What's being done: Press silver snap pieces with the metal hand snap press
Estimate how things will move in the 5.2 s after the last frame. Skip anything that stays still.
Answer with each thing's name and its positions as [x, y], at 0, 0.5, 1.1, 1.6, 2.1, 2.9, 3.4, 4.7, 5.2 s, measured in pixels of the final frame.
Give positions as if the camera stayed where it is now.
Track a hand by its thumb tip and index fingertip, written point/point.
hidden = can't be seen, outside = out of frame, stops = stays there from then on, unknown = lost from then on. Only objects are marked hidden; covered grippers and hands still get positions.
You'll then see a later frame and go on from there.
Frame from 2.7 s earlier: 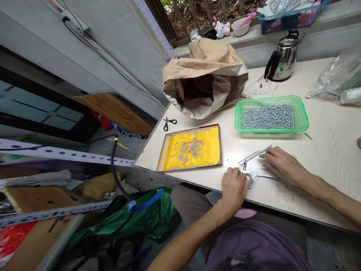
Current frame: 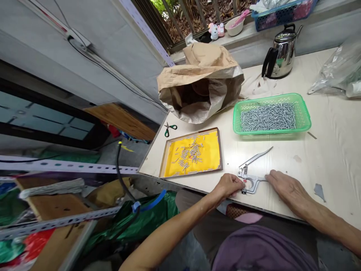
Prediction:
metal hand snap press: [252, 175] [252, 176] [251, 178] [252, 177] [261, 173] [248, 174] [240, 180] stops
left hand: [246, 185]/[242, 188] [246, 186]/[243, 188] [248, 189]/[243, 192] [248, 185]/[245, 184] [265, 176]/[262, 174] [283, 198]/[278, 180] unknown
right hand: [275, 183]/[263, 180] [274, 181]/[267, 185] [268, 182]/[260, 160] [269, 179]/[265, 167] [267, 172]/[271, 178] [254, 159]/[252, 160] [232, 163]/[225, 167] [193, 152]/[195, 150] [228, 158]/[228, 162]

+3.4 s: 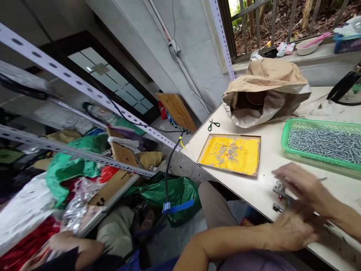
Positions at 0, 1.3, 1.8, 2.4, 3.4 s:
right hand: [283, 176]/[272, 176] [238, 152]/[237, 151] [274, 170]/[270, 173] [332, 222]/[313, 217] [311, 214]/[304, 186]

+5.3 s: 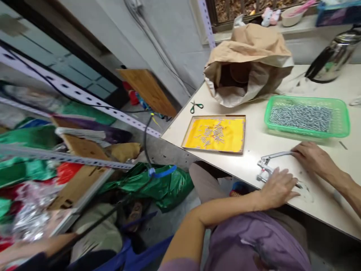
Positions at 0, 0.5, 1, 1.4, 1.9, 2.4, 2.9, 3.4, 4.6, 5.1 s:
left hand: [299, 193]/[296, 181] [303, 210]/[294, 189] [274, 199]/[275, 194] [240, 139]/[239, 142] [242, 131]/[241, 128] [247, 142]/[247, 143] [264, 171]/[259, 175] [262, 176]/[257, 179] [269, 182]/[265, 175] unknown
right hand: [292, 150]/[290, 153] [264, 170]/[257, 175] [266, 168]/[251, 169] [316, 130]/[307, 125] unknown

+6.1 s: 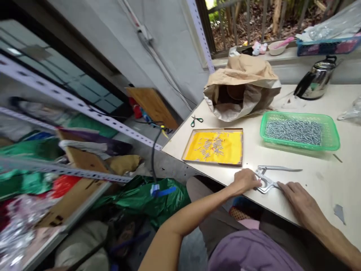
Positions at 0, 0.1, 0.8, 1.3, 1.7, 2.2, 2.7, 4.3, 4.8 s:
metal hand snap press: [267, 180] [269, 179] [271, 183] [272, 184] [270, 183] [272, 181] [272, 182] [281, 184] [262, 175]
left hand: [261, 184]/[255, 184] [264, 184]/[257, 183] [253, 126]/[253, 123] [221, 147]/[220, 150] [220, 144]/[220, 147] [267, 186]/[262, 188] [267, 189]/[261, 192] [281, 195]/[276, 179] [282, 192]/[293, 192]
right hand: [288, 191]/[276, 183] [290, 191]/[276, 183] [296, 193]/[278, 184] [298, 195]/[279, 185] [297, 192]/[282, 187] [295, 191]/[285, 191] [294, 190]/[286, 192] [290, 186]/[287, 175] unknown

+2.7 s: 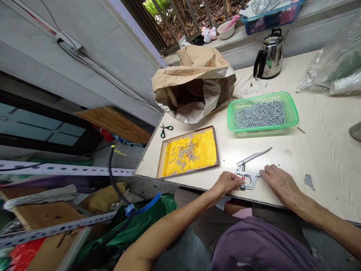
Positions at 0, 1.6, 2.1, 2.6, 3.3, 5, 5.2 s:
metal hand snap press: [249, 172] [258, 171] [241, 167] [247, 170] [251, 173] hidden [248, 171]
left hand: [246, 181]/[241, 185] [260, 182]/[252, 167] [261, 178]/[270, 175] [240, 167]/[237, 168] [242, 177]/[241, 178] [195, 141]/[197, 144] [220, 164]/[219, 168]
right hand: [269, 174]/[263, 178] [266, 170]/[261, 160] unknown

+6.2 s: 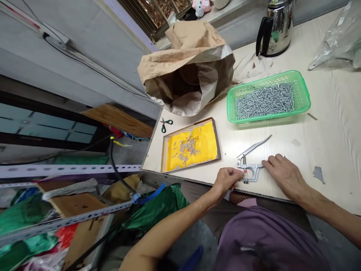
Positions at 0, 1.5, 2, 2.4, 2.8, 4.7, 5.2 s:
metal hand snap press: [251, 164] [252, 165] [251, 165] [259, 162] [265, 162] [251, 165] hidden
left hand: [246, 171]/[242, 176] [248, 175]/[245, 179] [248, 175]/[245, 180] [260, 172]/[257, 156] [266, 164]/[264, 159] [185, 153]/[189, 152] [189, 149]/[192, 144]
right hand: [273, 164]/[266, 166] [267, 169]/[256, 146] [267, 165]/[260, 150] [268, 166]/[261, 153] [273, 160]/[273, 160] unknown

